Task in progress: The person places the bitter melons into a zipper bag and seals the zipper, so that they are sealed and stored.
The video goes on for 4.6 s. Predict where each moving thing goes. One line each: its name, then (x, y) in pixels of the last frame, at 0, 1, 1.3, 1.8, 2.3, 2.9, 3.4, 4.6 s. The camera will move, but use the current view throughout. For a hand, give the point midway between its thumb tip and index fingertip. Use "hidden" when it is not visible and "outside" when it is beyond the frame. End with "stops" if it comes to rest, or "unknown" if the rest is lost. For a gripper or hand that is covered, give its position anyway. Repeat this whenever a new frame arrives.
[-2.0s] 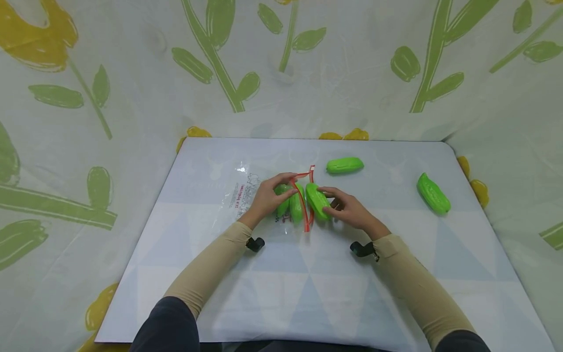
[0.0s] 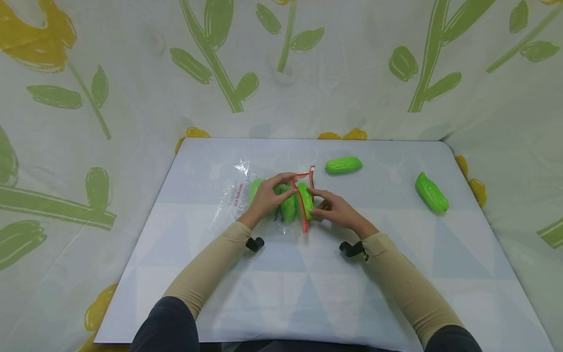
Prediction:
right hand: (308, 202) (305, 199) (303, 199) (304, 201) (306, 200) (316, 199) (331, 195) (387, 190)

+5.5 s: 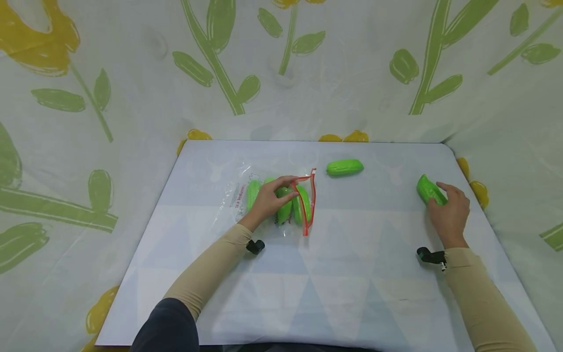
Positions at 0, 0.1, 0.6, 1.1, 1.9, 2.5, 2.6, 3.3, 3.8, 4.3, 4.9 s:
curved green bitter melon: (433, 195) (433, 195) (417, 196) (389, 199) (375, 201) (367, 202) (366, 202) (354, 203) (343, 205) (333, 207) (323, 206)
right hand: (437, 191) (438, 193) (416, 193) (388, 195) (374, 200) (367, 203) (366, 203) (354, 205) (344, 206) (335, 210) (324, 212)

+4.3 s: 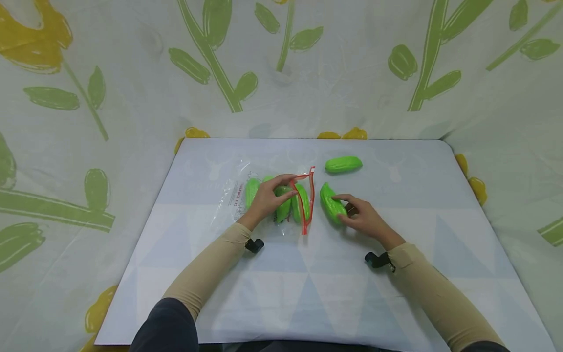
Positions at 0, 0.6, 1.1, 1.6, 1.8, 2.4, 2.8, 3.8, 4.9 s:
curved green bitter melon: (332, 204) (322, 204) (317, 203) (313, 202) (312, 202) (308, 203) (307, 203) (302, 202) (300, 202)
right hand: (333, 208) (323, 209) (318, 208) (313, 207) (312, 205) (307, 206) (308, 205) (306, 203) (305, 201)

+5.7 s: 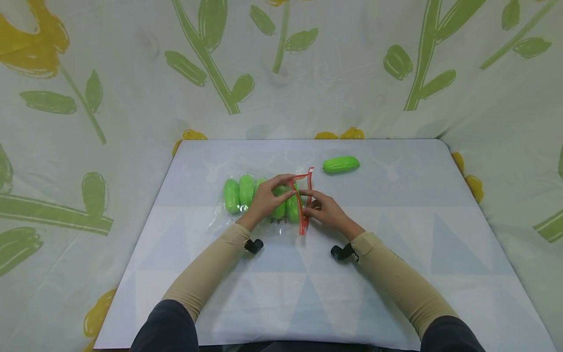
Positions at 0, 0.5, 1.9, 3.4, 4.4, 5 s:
green bitter melon: (341, 164) (341, 164) (341, 164) (340, 165) (346, 195) (345, 198)
right hand: (299, 202) (301, 202) (336, 181) (348, 165) (347, 200) (347, 194)

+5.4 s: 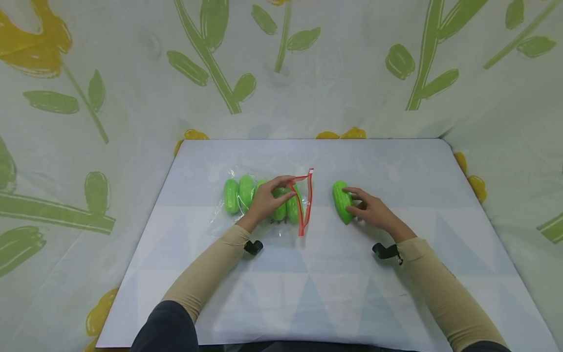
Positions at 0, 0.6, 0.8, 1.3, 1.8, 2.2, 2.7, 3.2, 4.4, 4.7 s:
green bitter melon: (342, 201) (338, 204) (335, 204) (323, 205) (316, 205) (310, 203) (307, 203) (306, 205) (307, 201) (307, 200)
right hand: (345, 199) (341, 202) (337, 202) (325, 204) (317, 203) (311, 201) (307, 200) (306, 201) (309, 197) (309, 197)

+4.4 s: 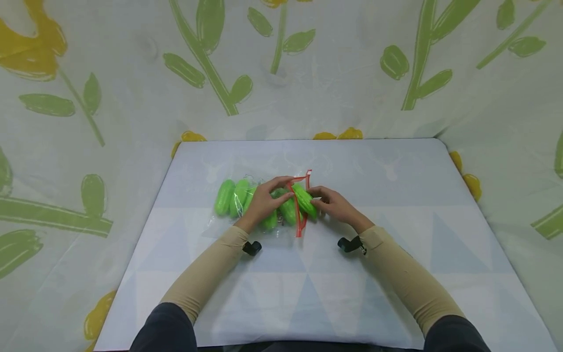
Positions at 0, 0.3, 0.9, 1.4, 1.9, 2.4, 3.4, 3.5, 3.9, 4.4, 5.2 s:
green bitter melon: (304, 201) (304, 200) (303, 198) (301, 194) (300, 193) (297, 192) (294, 190) (293, 190) stops

